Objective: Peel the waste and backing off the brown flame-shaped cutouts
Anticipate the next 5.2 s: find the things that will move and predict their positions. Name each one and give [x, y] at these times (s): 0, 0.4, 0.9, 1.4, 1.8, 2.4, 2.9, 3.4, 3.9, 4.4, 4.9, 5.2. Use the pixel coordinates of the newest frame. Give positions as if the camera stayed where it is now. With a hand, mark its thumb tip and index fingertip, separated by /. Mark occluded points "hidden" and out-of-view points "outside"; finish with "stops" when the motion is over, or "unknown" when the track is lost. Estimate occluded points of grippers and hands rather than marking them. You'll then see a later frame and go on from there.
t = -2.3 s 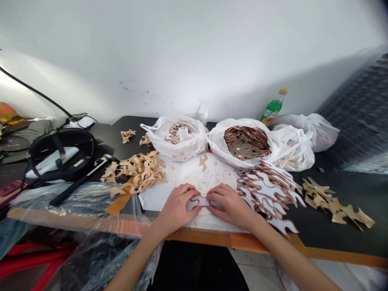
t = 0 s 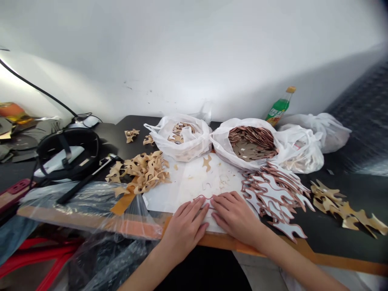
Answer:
white-faced brown flame cutout: [207, 203] [208, 203] [203, 210] [203, 224] [201, 243] [284, 194] hidden hidden hidden hidden hidden hidden
white flame-shaped sticker: hidden hidden hidden hidden hidden hidden hidden [174, 135] [166, 129] [181, 217] [202, 214] [205, 220]
left hand: [206, 222]/[211, 205] [199, 223]/[205, 207] [177, 228]/[180, 231] [177, 218]/[178, 221] [185, 196]/[188, 203] [208, 189]/[209, 190] [199, 207]/[209, 200] [174, 139]/[175, 138] [163, 124]/[164, 126] [188, 203]/[188, 202] [205, 215]/[203, 205] [205, 221]/[206, 206]
right hand: [214, 215]/[209, 206] [221, 219]/[213, 207] [207, 229]/[200, 207] [203, 253]/[199, 228] [198, 249]/[194, 243] [282, 194]/[277, 181] [225, 204]/[207, 198] [229, 205]/[212, 200] [209, 220]/[203, 199] [209, 219]/[207, 207] [207, 212]/[206, 215] [208, 214]/[206, 214]

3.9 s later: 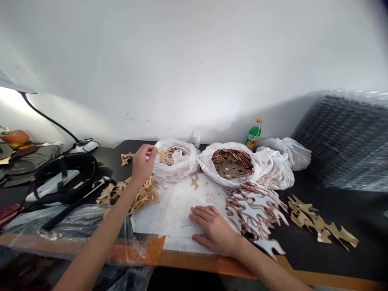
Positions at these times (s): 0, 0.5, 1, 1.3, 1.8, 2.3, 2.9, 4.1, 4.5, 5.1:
white flame-shaped sticker: [158, 154] [166, 236] [185, 231] [187, 238] [184, 236] [185, 232] [186, 235] [186, 246] [183, 245] [170, 249]
left hand: [156, 149]/[156, 151] [172, 221]/[173, 221] [187, 232]/[186, 223] [187, 238]/[190, 224] [182, 243]/[183, 224] [182, 244]/[185, 225] [183, 245]/[188, 227] [183, 241]/[188, 244] [180, 253]/[186, 246] [161, 250]/[166, 250]
right hand: [193, 239]/[188, 218] [193, 239]/[192, 226] [188, 228]/[188, 232] [190, 230]/[188, 231] [189, 232]/[184, 231] [188, 229]/[186, 234] [190, 233]/[188, 238] [195, 251]/[190, 254] [186, 246]/[190, 260] [195, 247]/[199, 262]

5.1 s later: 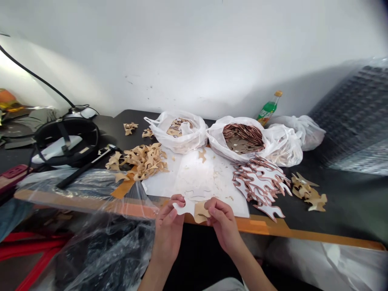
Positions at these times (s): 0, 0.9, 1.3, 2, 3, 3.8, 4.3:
white flame-shaped sticker: [186, 208] [202, 216] [203, 213] [201, 211] [195, 201] [193, 191] [196, 190]
tan backing paper: [201, 212] [219, 207] [221, 209] [240, 205] hidden hidden hidden
left hand: [178, 208]/[181, 208] [201, 223]/[193, 195] [203, 218]/[200, 197] [202, 217]/[187, 195] [198, 197]/[200, 190] [193, 191]/[195, 181] [194, 194]/[198, 177]
right hand: [209, 207]/[211, 219] [226, 205]/[228, 217] [228, 209]/[229, 220] [253, 207]/[254, 220] [210, 208]/[197, 200] [207, 195]/[201, 188] [201, 197]/[200, 189]

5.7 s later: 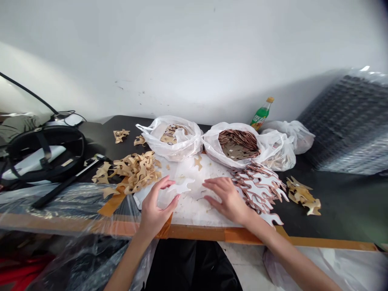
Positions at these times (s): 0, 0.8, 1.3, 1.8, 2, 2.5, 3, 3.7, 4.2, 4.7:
white flame-shaped sticker: [178, 188] [180, 191] [176, 191] [206, 208] [207, 210] stops
brown flame cutout: hidden [237, 149] [205, 211] stops
left hand: [177, 193]/[169, 176] [182, 195]/[173, 172] [179, 194]/[164, 171] [202, 215]/[199, 184] [201, 215]/[201, 186] [201, 215]/[204, 187] [199, 214]/[204, 188] [201, 214]/[206, 209] [203, 219]/[205, 211] [200, 222]/[201, 206]
right hand: [208, 195]/[204, 184] [238, 152]/[235, 151] [209, 225]/[203, 225] [213, 221]/[209, 207] [214, 220]/[210, 209] [212, 218]/[208, 207] [212, 218]/[208, 205] [213, 216]/[209, 205] [213, 216]/[209, 212] [213, 228]/[208, 211]

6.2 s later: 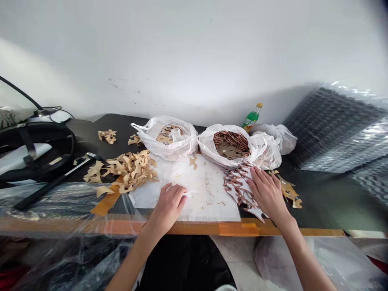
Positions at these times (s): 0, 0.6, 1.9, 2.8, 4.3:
brown flame cutout: hidden [224, 148] [198, 202] stops
left hand: [183, 195]/[187, 196] [182, 195]/[187, 193] [193, 180]/[193, 180] [197, 165]/[196, 179] [202, 169]/[196, 179]
right hand: [252, 182]/[250, 168] [223, 154]/[223, 152] [201, 172]/[197, 169] [205, 169]/[202, 165] [204, 171]/[201, 170]

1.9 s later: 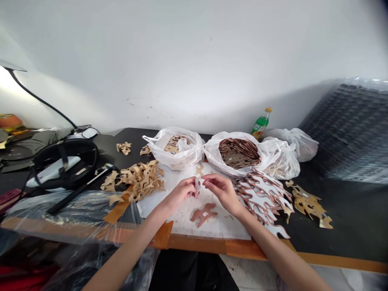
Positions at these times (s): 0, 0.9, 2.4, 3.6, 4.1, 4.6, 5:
white flame-shaped sticker: [198, 186] [199, 182] [202, 184] [198, 177] [186, 174] [170, 165] [175, 164]
tan backing paper: hidden hidden hidden hidden [189, 189] [201, 196] [311, 205]
left hand: [197, 191]/[197, 191] [202, 175]/[201, 189] [206, 179]/[201, 190] [200, 173]/[201, 183] [190, 166]/[192, 172] [171, 157]/[174, 157] [175, 159]/[183, 161]
right hand: [204, 183]/[201, 180] [209, 179]/[206, 176] [209, 181]/[206, 180] [199, 194]/[197, 197] [194, 203]/[194, 204] [215, 200]/[210, 199] [312, 205]/[318, 218]

